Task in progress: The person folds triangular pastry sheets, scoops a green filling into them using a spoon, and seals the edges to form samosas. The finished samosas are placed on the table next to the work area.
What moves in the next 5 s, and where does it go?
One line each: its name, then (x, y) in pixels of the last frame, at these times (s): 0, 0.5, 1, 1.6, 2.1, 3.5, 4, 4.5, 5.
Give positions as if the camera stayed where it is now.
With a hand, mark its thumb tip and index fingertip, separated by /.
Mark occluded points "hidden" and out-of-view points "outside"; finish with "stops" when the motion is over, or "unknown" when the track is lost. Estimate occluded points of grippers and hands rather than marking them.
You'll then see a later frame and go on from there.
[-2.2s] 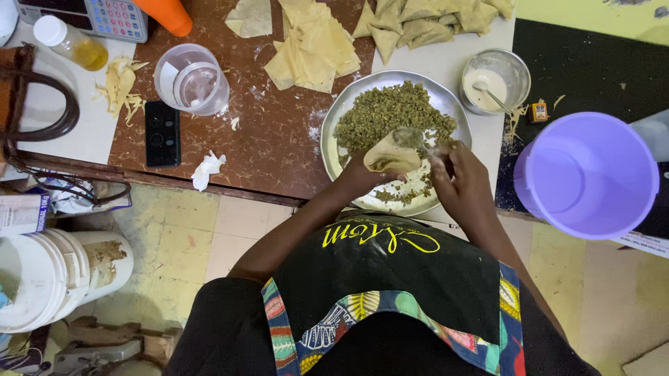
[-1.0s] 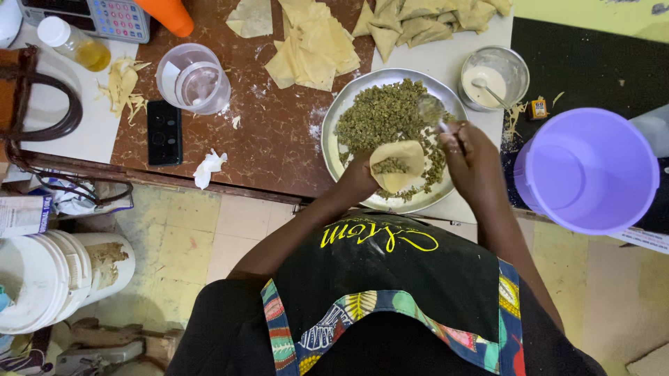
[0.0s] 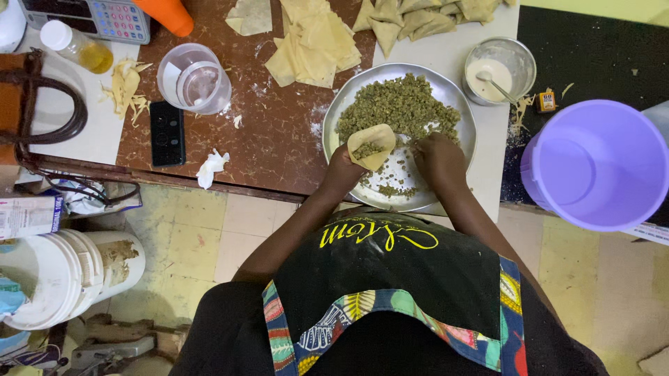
metal spoon for filling: (414, 145) (422, 135) (407, 149) (412, 145) (433, 149) hidden (491, 165) stops
triangular samosa pastry pocket: (371, 146) (374, 144) (385, 147) (386, 147) (395, 146) (407, 142) (408, 144) (409, 149) (406, 144)
left hand: (380, 162)/(376, 139) (382, 162)/(378, 138) (396, 167)/(396, 143) (400, 164)/(397, 142) (408, 173)/(402, 147) (410, 160)/(407, 138) (411, 162)/(417, 153) (410, 167)/(419, 158) (411, 160)/(416, 155)
right hand: (417, 152)/(418, 151) (429, 146)/(438, 140) (417, 149)/(425, 161) (432, 154)/(436, 157) (443, 157)/(450, 158) (410, 156)/(415, 150) (412, 152)/(423, 149) (411, 162)/(412, 152) (408, 155)/(418, 142)

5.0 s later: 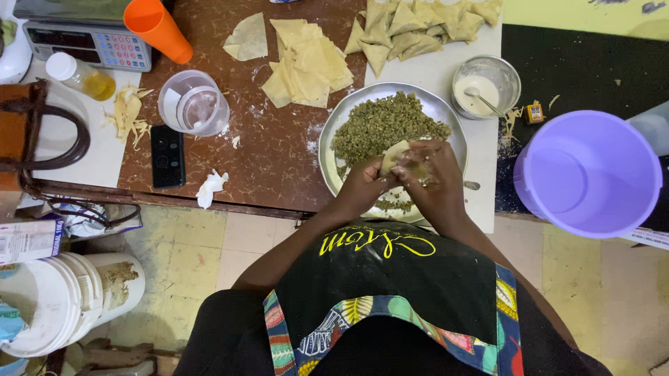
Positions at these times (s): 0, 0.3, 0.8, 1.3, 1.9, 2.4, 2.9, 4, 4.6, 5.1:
triangular samosa pastry pocket: (396, 159) (400, 159) (390, 153) (390, 150) (389, 146) (393, 150) (394, 155) (397, 170) (397, 174) (402, 173)
left hand: (402, 175)/(407, 169) (400, 177)/(408, 169) (391, 160)/(388, 159) (391, 150)/(389, 149) (388, 146)/(385, 148) (390, 151)/(391, 145) (387, 158)/(389, 150) (390, 174)/(395, 165) (390, 177)/(394, 168) (396, 178)/(399, 172)
right hand: (399, 169)/(408, 157) (398, 169)/(404, 159) (403, 167)/(411, 161) (455, 104)/(470, 100) (501, 81)/(471, 97) (466, 141)/(439, 122) (459, 166)/(426, 153) (466, 192)/(431, 171) (433, 201)/(422, 154) (437, 197)/(425, 143)

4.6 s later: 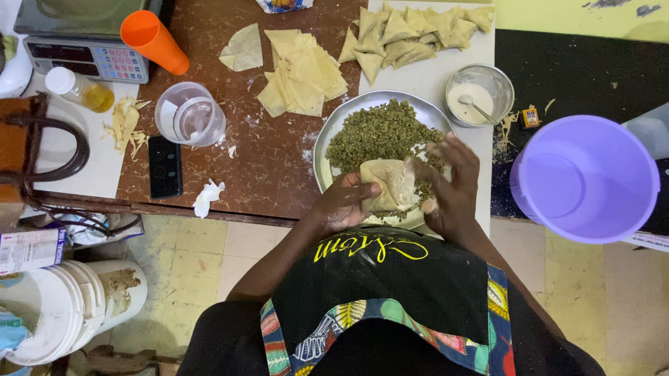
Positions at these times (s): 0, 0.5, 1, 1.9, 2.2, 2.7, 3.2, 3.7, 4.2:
triangular samosa pastry pocket: (389, 184) (393, 183) (392, 184) (383, 172) (386, 174) (385, 180) (390, 184) (393, 177) (375, 179)
left hand: (382, 187)/(386, 178) (388, 188)/(391, 181) (381, 192)/(386, 187) (386, 177)/(391, 169) (386, 179)/(393, 170) (388, 185)/(396, 179) (391, 186)/(395, 182) (386, 183)/(387, 173) (367, 159)/(388, 150)
right hand: (421, 213)/(411, 165) (425, 209)/(415, 154) (442, 112)/(459, 117) (393, 188)/(381, 163) (391, 198)/(384, 167) (401, 186)/(384, 164) (412, 191)/(399, 170) (414, 165)/(416, 143) (391, 184)/(390, 174)

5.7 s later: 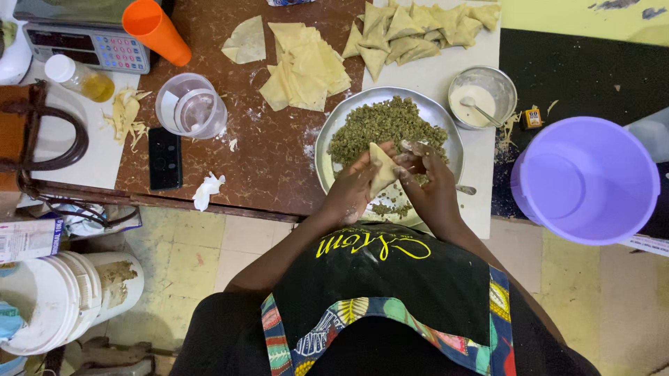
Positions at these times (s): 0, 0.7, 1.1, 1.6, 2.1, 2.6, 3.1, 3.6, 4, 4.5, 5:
triangular samosa pastry pocket: (382, 169) (373, 166) (377, 167) (385, 161) (397, 157) (395, 157) (396, 159) (399, 157) (402, 182) (406, 172) (410, 166)
left hand: (371, 171)/(381, 149) (367, 155)/(373, 153) (372, 158)/(376, 153) (373, 152)/(380, 145) (389, 154)/(384, 140) (381, 150)/(384, 141) (389, 151)/(389, 141) (370, 143)/(381, 139) (388, 169)/(396, 149) (387, 172)/(392, 150) (383, 165)/(391, 156)
right hand: (398, 171)/(409, 148) (383, 159)/(396, 142) (386, 155)/(397, 145) (383, 172)/(402, 124) (389, 164)/(413, 128) (389, 159)/(409, 127) (391, 160)/(409, 129) (394, 165)/(414, 132) (408, 180)/(405, 146) (413, 169)/(404, 143) (414, 163)/(405, 138)

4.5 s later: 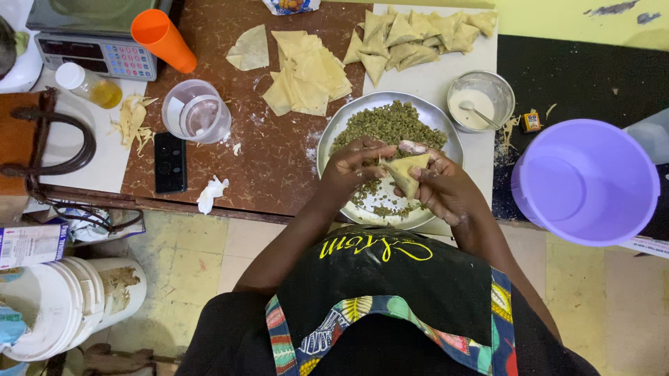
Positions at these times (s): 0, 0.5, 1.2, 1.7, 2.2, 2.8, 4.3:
triangular samosa pastry pocket: (406, 172) (409, 166) (413, 156) (400, 157) (399, 162) (399, 166) (440, 18)
left hand: (386, 172)/(391, 151) (383, 165)/(390, 156) (374, 149)/(406, 160) (390, 167)/(401, 159) (395, 178)/(394, 158) (380, 162)/(384, 151) (319, 96)/(319, 86)
right hand: (412, 169)/(403, 145) (413, 164)/(404, 140) (416, 165)/(430, 127) (411, 163)/(427, 127) (401, 172)/(413, 139) (402, 175)/(412, 142) (442, 31)/(450, 7)

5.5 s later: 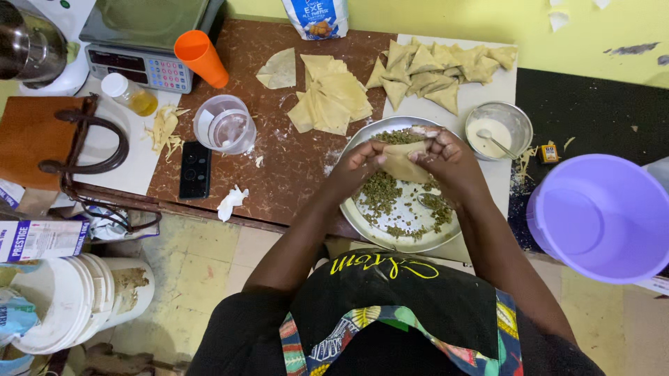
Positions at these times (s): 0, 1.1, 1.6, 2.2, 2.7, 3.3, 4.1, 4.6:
metal spoon for filling: (455, 208) (455, 208) (455, 201) (409, 210) (419, 192) (433, 176) (465, 175) (450, 200)
triangular samosa pastry pocket: (405, 162) (419, 207) (376, 195) (367, 194) (364, 192) (389, 193) (387, 177) (398, 202)
left hand: (382, 159)/(391, 149) (427, 236)/(427, 213) (388, 219)/(377, 195) (376, 211)/(372, 190) (374, 206)/(367, 184) (403, 218)/(399, 195) (414, 204)/(415, 160) (420, 223)/(422, 192)
right hand: (409, 156)/(417, 134) (442, 175)/(442, 166) (460, 201)/(463, 195) (416, 217)/(412, 212) (420, 193)/(423, 189) (448, 181)/(460, 189) (478, 180)/(481, 173) (456, 206)/(460, 201)

